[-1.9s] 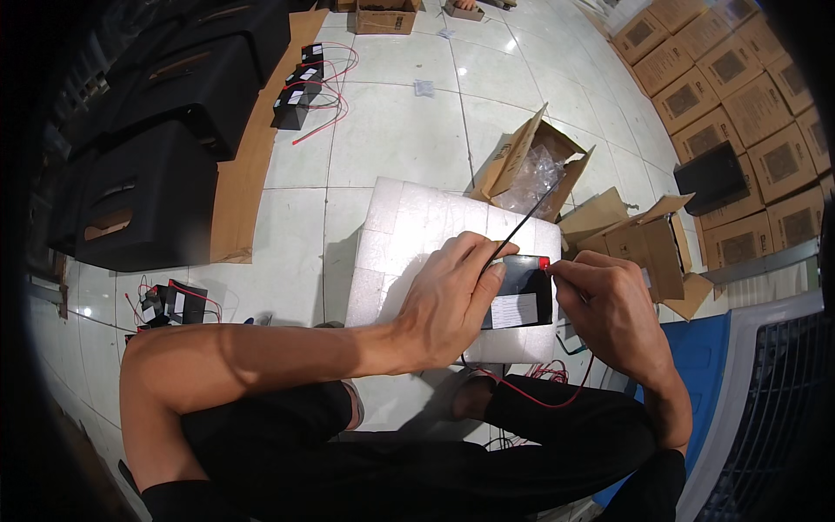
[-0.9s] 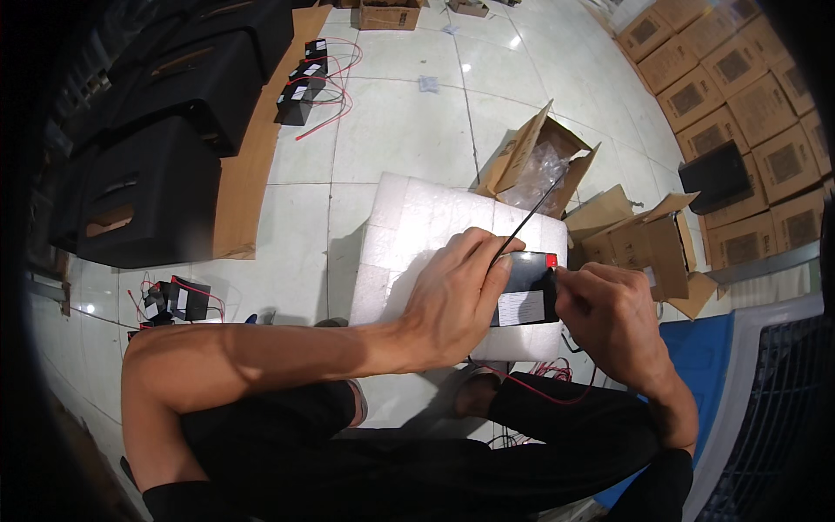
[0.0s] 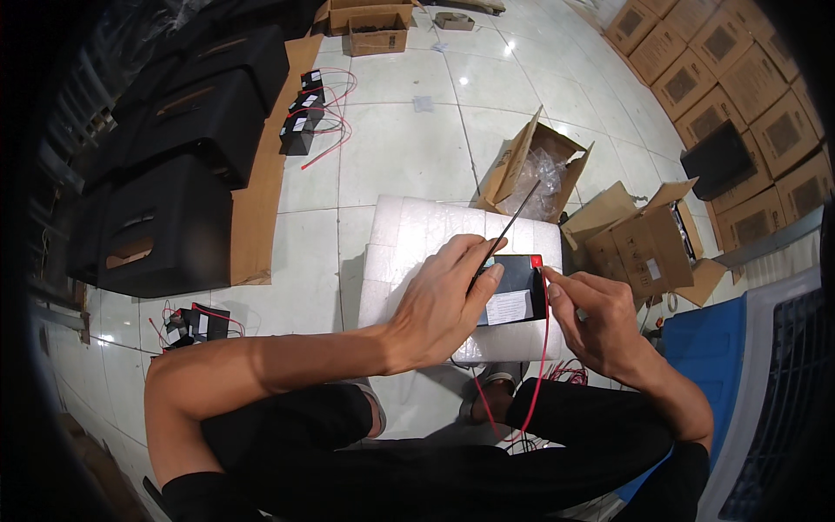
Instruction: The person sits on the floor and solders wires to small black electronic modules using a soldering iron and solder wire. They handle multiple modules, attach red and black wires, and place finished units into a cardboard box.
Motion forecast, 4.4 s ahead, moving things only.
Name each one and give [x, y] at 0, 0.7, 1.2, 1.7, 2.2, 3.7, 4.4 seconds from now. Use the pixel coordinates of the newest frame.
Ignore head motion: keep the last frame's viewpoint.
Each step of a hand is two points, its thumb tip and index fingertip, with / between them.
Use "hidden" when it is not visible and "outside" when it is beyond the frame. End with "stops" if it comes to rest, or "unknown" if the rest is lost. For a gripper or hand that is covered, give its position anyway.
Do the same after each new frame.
red wire: [538, 385] [554, 321] stops
black wire: [491, 254] [489, 312] [485, 311] [485, 309] [538, 246] [526, 354] [499, 343]
left hand: [492, 272]/[495, 246] [484, 269]/[493, 253] [479, 269]/[490, 254] [479, 269]/[490, 253] [478, 272]/[476, 234] [492, 335]/[489, 246] [484, 274]/[487, 261]
right hand: [553, 293]/[549, 273] [534, 288]/[549, 292] [542, 295]/[550, 296] [545, 290]/[557, 276] [535, 257]/[514, 271] [493, 289]/[497, 318] [497, 291]/[515, 316]

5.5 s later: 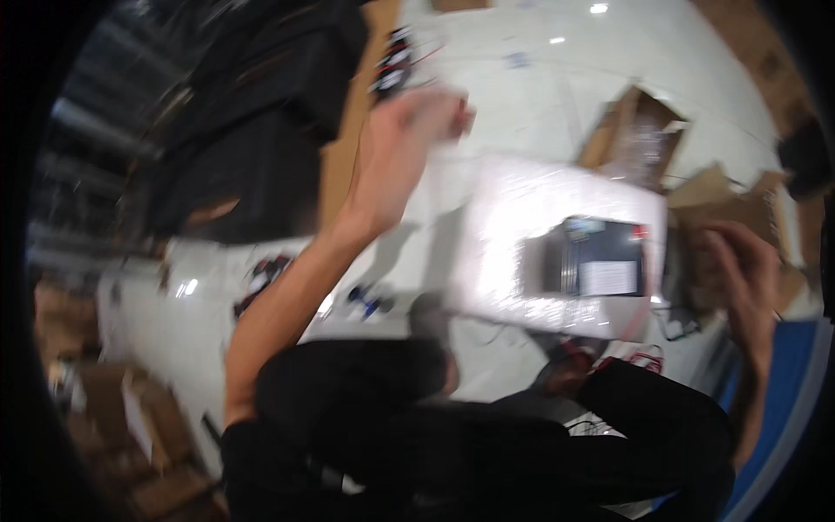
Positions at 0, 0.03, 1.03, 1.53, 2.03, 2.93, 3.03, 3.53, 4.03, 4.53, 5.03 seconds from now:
blue solder wire spool: [367, 301] [367, 301] [314, 234] [416, 93] [509, 93] [594, 178] [597, 188] [599, 199] [600, 205] [599, 208] [599, 212]
teal soldering iron: hidden hidden [709, 320] [694, 340] [685, 351] [708, 257] [704, 258] [698, 256] [699, 253] stops
left hand: [450, 112]/[464, 118] [410, 95]/[430, 98] [316, 217]/[322, 222] [406, 108]/[387, 100] [521, 124]/[496, 83] [600, 189]/[618, 162] [598, 195]/[617, 169] [603, 203]/[619, 173] [610, 211]/[616, 179] [607, 217]/[614, 183] [608, 218]/[614, 183]
right hand: [707, 246]/[700, 237] [715, 244]/[706, 234] [746, 289]/[743, 290] [672, 336]/[675, 330] [679, 359]/[683, 353] [741, 255]/[725, 256] [738, 251]/[722, 254] [732, 249]/[715, 252] [731, 245]/[714, 249] [732, 247]/[718, 245] [734, 247]/[720, 243]

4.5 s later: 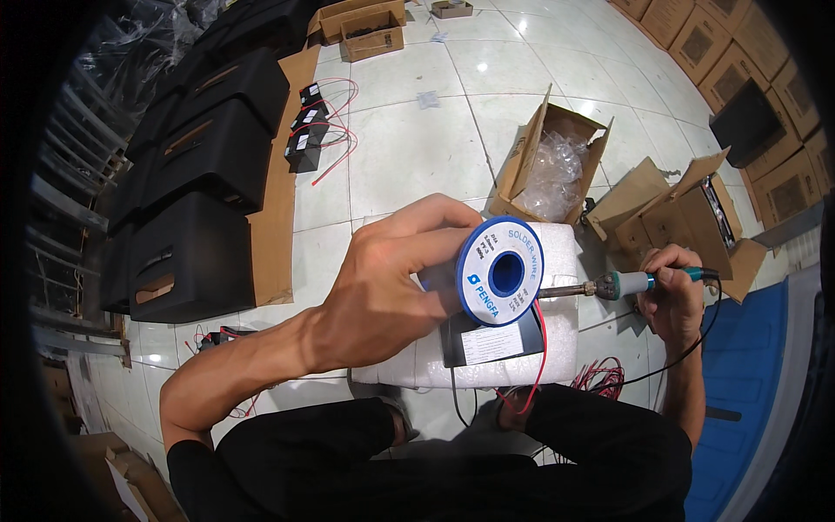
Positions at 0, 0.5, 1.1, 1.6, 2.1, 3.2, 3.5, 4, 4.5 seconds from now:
blue solder wire spool: [492, 271] [492, 275] [493, 285] [474, 262] [492, 285] [472, 261] [471, 261] [473, 264] [479, 270]
left hand: [484, 296]/[487, 255] [486, 297]/[487, 255] [479, 303]/[485, 259] [464, 281]/[475, 233] [476, 309]/[483, 261] [460, 277]/[474, 232] [459, 274]/[472, 233] [470, 287]/[465, 240] [462, 291]/[473, 242]

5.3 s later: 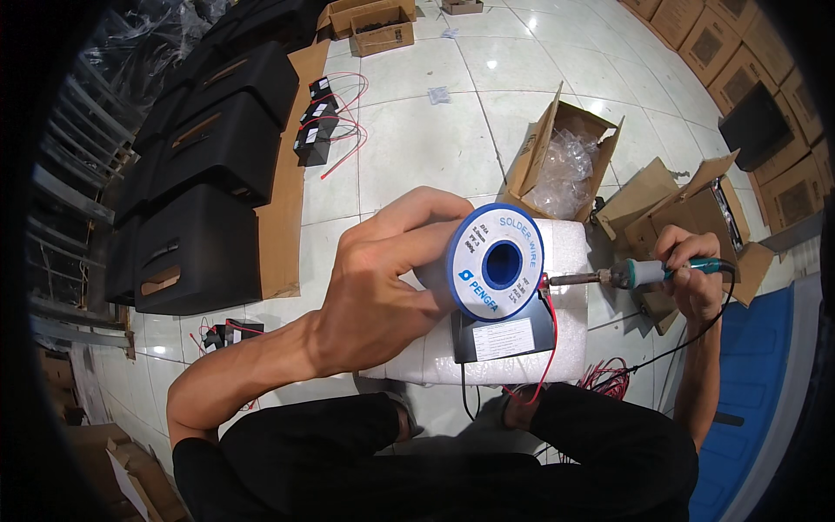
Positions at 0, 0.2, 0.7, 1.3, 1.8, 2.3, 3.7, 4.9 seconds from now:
blue solder wire spool: [488, 262] [491, 265] [509, 278] [512, 283] [515, 288] [493, 262] [495, 263] [387, 239]
teal soldering iron: [641, 273] [641, 274] [640, 276] [638, 279] [639, 280] [637, 279] [639, 285] [681, 245]
left hand: [471, 281]/[487, 237] [475, 285]/[491, 238] [498, 301]/[505, 259] [497, 304]/[505, 259] [490, 304]/[507, 259] [488, 284]/[482, 236] [488, 290]/[483, 238] [412, 280]/[395, 230]
right hand: [681, 279]/[666, 266] [682, 277]/[664, 267] [680, 280]/[664, 269] [678, 288]/[664, 274] [678, 292]/[664, 277] [676, 290]/[664, 277] [679, 315]/[674, 297] [730, 248]/[709, 233]

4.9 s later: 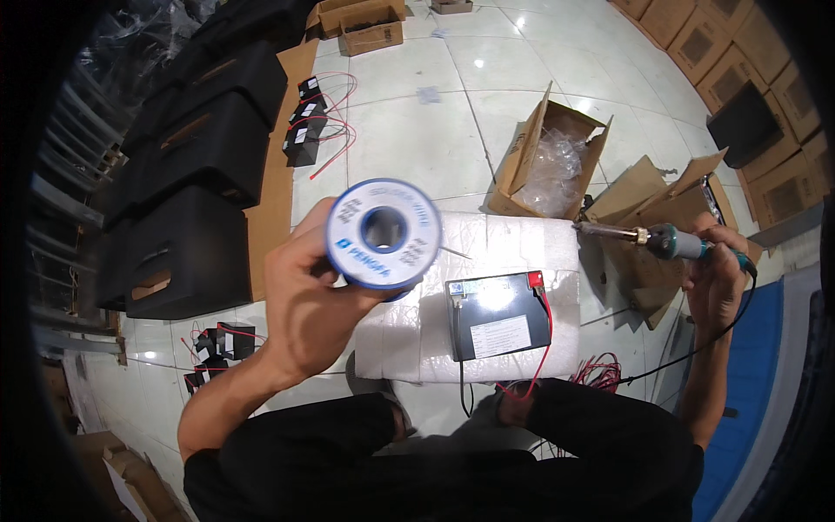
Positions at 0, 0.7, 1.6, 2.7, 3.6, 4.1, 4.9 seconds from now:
blue solder wire spool: [384, 239] [392, 281] [420, 326] [430, 334] [426, 335] [429, 335] [385, 317]
teal soldering iron: [671, 241] [638, 279] [592, 304] [587, 320] stops
left hand: [408, 280]/[391, 230] [393, 315]/[375, 266] [407, 338]/[401, 297] [408, 345]/[401, 303] [412, 349]/[403, 300] [411, 347]/[407, 302] [390, 329]/[371, 294]
right hand: [720, 244]/[699, 230] [704, 258]/[671, 258] [653, 291]/[623, 299] [637, 327]/[616, 319] [633, 342]/[616, 332] [634, 339]/[617, 330] [631, 347]/[617, 334]

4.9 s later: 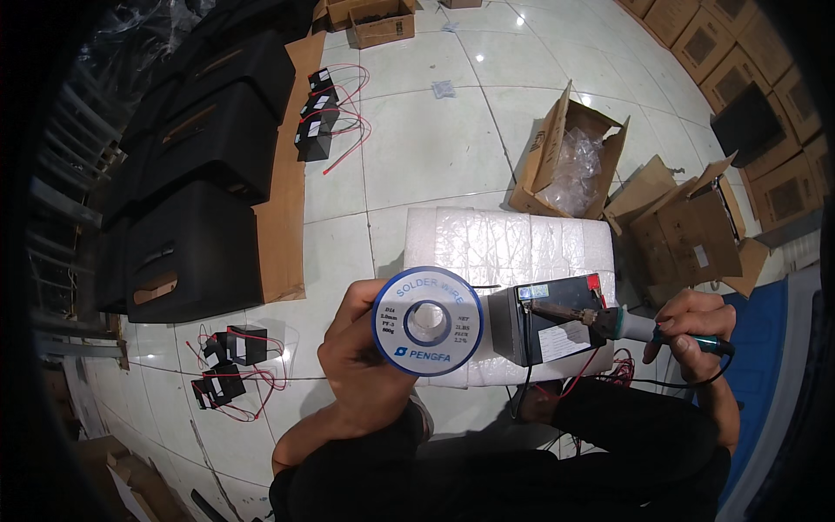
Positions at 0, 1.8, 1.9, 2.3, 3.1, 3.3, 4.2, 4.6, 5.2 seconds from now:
black wire: [527, 384] [527, 384] [527, 384] [527, 384] [527, 384] [527, 384] [501, 413] [514, 404] [514, 404]
blue solder wire spool: [428, 321] [431, 327] [427, 325] [307, 283] [316, 331] [334, 347] stops
teal soldering iron: [630, 326] [646, 311] [647, 309] [672, 264] [690, 225] [691, 232] [699, 244] [717, 243] [701, 364]
left hand: [444, 336]/[426, 300] [443, 342]/[426, 301] [440, 340]/[421, 298] [330, 291]/[308, 274] [313, 336]/[296, 339] [284, 316]/[266, 307] [495, 396]/[493, 389] [476, 381]/[440, 307] [447, 373]/[435, 305]
right hand: [671, 344]/[658, 332] [698, 325]/[673, 315] [700, 323]/[674, 313] [720, 284]/[695, 265] [742, 254]/[707, 233] [741, 260]/[706, 237] [745, 273]/[711, 247] [754, 276]/[726, 241] [693, 366]/[702, 357]

